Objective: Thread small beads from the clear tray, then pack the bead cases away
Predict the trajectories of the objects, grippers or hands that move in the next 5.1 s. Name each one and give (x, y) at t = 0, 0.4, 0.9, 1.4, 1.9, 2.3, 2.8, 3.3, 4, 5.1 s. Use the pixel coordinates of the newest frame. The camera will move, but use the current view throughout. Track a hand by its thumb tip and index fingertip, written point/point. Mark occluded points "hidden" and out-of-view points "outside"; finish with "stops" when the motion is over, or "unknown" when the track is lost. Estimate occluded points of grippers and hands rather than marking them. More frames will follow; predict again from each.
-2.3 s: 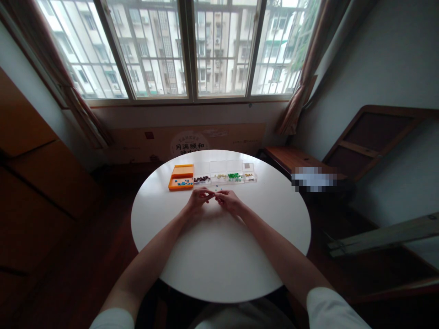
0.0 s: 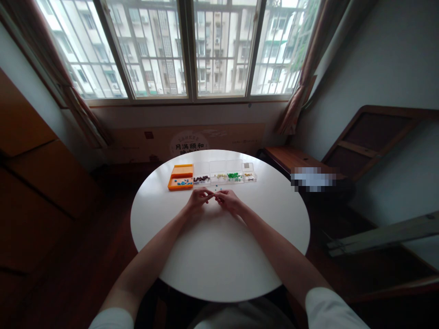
small green bead: (214, 194) (215, 194) (215, 194) (214, 194) (215, 194) (220, 189) (237, 173) hidden hidden hidden
small olive-gold bead: hidden hidden hidden hidden hidden hidden (226, 191) (226, 191) (226, 191) (214, 193)
right hand: (215, 195)/(215, 197) (216, 195)/(215, 197) (215, 195)/(216, 198) (215, 195)/(215, 197) (216, 195)/(216, 197) (221, 188)/(222, 189) (235, 174)/(237, 172) unknown

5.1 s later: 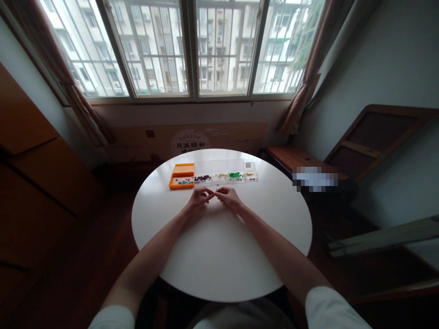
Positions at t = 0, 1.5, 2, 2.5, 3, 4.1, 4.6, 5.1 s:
small olive-gold bead: (215, 193) (215, 193) (215, 193) (215, 193) (215, 193) (249, 172) hidden hidden
right hand: (215, 194)/(215, 194) (215, 194)/(214, 195) (215, 194)/(215, 196) (215, 194)/(215, 196) (215, 194)/(215, 196) (249, 171)/(248, 171) (222, 189)/(220, 188) (215, 187)/(214, 186)

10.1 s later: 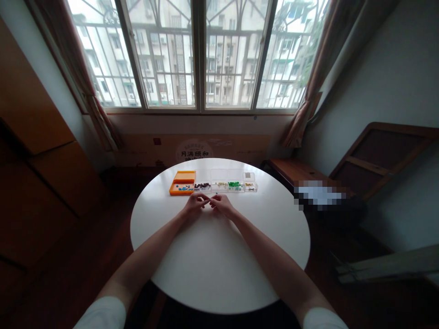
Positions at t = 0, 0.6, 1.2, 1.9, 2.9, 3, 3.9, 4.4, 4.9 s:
small blue bead: (210, 199) (211, 199) (212, 198) (212, 198) (213, 199) (213, 199) (214, 198) (213, 199) (183, 184)
left hand: (210, 200)/(209, 201) (212, 201)/(211, 201) (213, 200)/(212, 200) (211, 200)/(211, 200) (213, 200)/(212, 201) (213, 201)/(213, 201) (213, 202)/(214, 198) (213, 202)/(214, 200) (188, 187)/(187, 181)
right hand: (209, 200)/(210, 201) (211, 200)/(211, 202) (211, 199)/(212, 201) (211, 199)/(212, 200) (213, 199)/(212, 202) (213, 199)/(213, 202) (215, 198)/(215, 200) (213, 200)/(213, 202) (221, 195)/(220, 194)

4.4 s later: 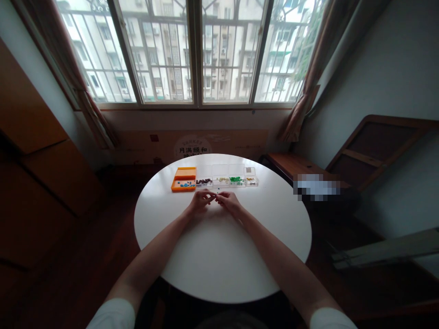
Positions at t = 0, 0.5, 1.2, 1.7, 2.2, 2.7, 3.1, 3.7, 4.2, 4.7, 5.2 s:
small blue bead: (216, 195) (185, 181) hidden hidden hidden hidden hidden hidden hidden hidden hidden
small green bead: hidden hidden (228, 194) (216, 195) (217, 196) (216, 195) (216, 196) (217, 196) (217, 196) (221, 191) (243, 179)
left hand: (216, 198)/(217, 196) (190, 184)/(188, 178) (214, 203)/(217, 203) (216, 198)/(216, 196) stops
right hand: (216, 196)/(216, 198) (224, 191)/(222, 190) (230, 195)/(226, 194) (217, 196)/(216, 197) (215, 196)/(217, 199) (216, 197)/(217, 199) (217, 197)/(217, 198) (217, 197)/(217, 198) (217, 197)/(217, 198) (222, 191)/(222, 193) (244, 175)/(245, 176)

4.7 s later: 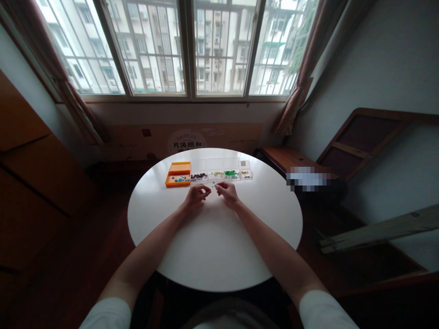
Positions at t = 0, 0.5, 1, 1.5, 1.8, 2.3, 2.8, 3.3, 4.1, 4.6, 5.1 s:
small green bead: (215, 185) (238, 173) (234, 171) hidden hidden hidden hidden hidden hidden hidden hidden
small green bead: (213, 187) (213, 187) (213, 187) (212, 186) (211, 187) (212, 192) (212, 192) (212, 192) (213, 192) (224, 184) (233, 171)
right hand: (216, 185)/(216, 186) (239, 168)/(240, 170) (235, 170)/(237, 168) (213, 187)/(212, 188) (212, 190)/(211, 190) (212, 194)/(214, 193) (212, 193)/(213, 193) (214, 192)/(212, 195) (214, 193)/(212, 194) (226, 182)/(226, 184) (233, 168)/(232, 171)

